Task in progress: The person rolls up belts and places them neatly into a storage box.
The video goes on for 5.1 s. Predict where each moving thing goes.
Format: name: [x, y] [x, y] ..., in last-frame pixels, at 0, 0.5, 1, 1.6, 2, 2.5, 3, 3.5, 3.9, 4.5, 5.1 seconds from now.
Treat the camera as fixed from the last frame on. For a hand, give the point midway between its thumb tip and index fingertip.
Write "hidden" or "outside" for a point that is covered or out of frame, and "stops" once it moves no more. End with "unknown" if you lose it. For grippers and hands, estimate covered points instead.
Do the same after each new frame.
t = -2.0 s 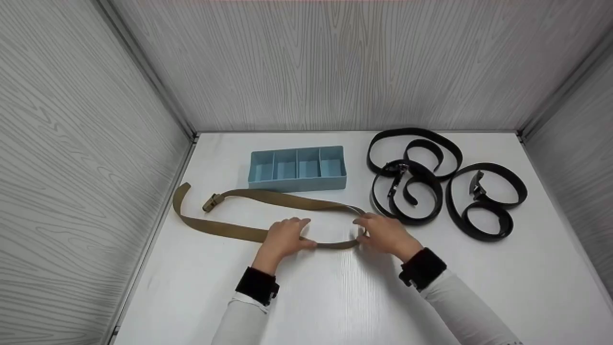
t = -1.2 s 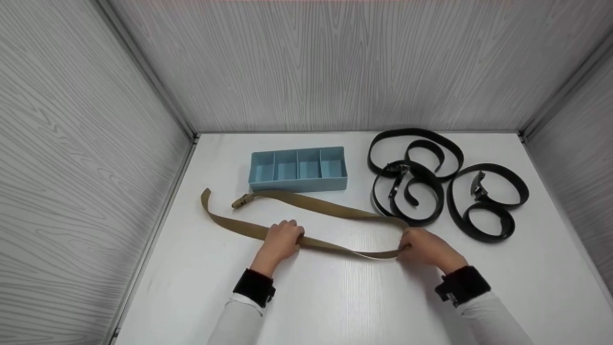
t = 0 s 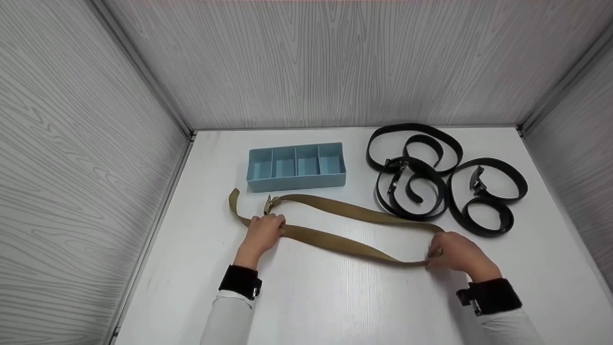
tan canvas belt: [410, 264] [423, 251] [430, 261] [425, 269] [435, 271] [436, 272] [432, 260] [438, 247] [442, 244] [436, 226] [438, 228]
left hand: [281, 227] [297, 240] [299, 239] [299, 241] [301, 241] [285, 215] [261, 200] [276, 197] [329, 242] [312, 226] [309, 222]
right hand: [425, 254] [432, 246] [440, 231] [427, 224] [422, 233] [432, 222] [430, 210] [444, 188] [435, 192] [435, 197] [449, 202]

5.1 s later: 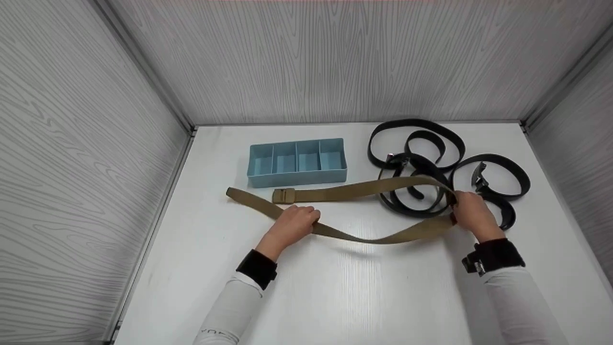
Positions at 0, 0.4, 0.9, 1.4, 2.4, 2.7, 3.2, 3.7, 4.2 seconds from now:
tan canvas belt: [439, 224] [443, 230] [452, 237] [489, 222] [511, 224] [508, 221] [503, 219] [497, 216] [492, 214]
left hand: [310, 217] [316, 221] [303, 219] [315, 223] [299, 213] [306, 217] [322, 222] [326, 219] [321, 222]

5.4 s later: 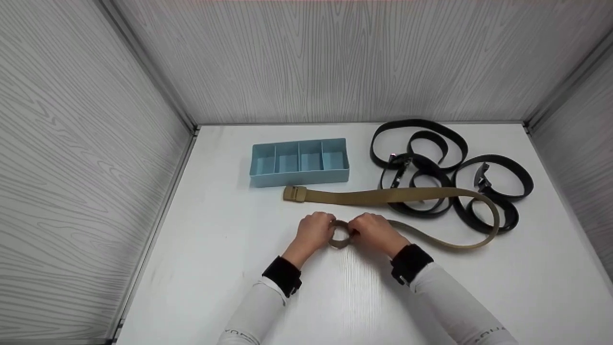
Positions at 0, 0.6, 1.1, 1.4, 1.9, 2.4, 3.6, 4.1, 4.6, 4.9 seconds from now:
tan canvas belt: [493, 211] [489, 209] [488, 207] [487, 205] [482, 203] [474, 201] [446, 195] [435, 193] [426, 192] [420, 193]
left hand: [330, 222] [327, 222] [330, 231] [334, 243] [328, 236] stops

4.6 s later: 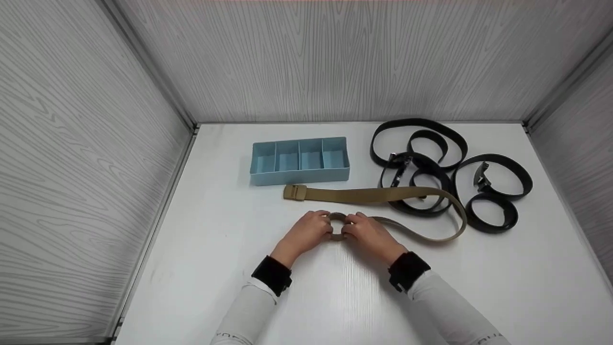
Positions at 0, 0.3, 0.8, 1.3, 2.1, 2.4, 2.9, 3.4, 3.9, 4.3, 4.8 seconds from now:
tan canvas belt: [426, 191] [420, 192] [412, 192] [405, 192] [395, 193] [392, 194] [386, 193] [380, 190] [378, 190] stops

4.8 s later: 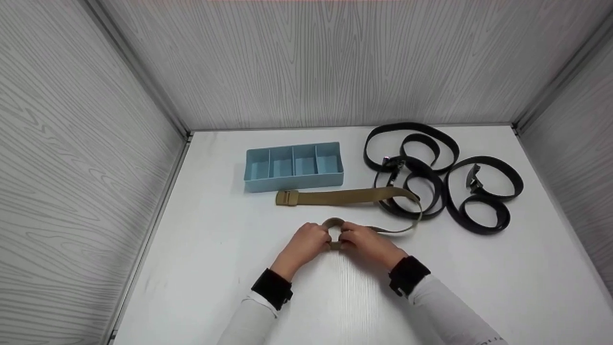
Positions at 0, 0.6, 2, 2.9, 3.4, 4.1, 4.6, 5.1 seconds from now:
tan canvas belt: [369, 196] [367, 195] [358, 191] [349, 219] [345, 222] [342, 221] [337, 221] [336, 223]
right hand: [337, 240] [338, 238] [339, 238] [341, 236] [346, 225] [346, 231] [343, 232] [340, 242]

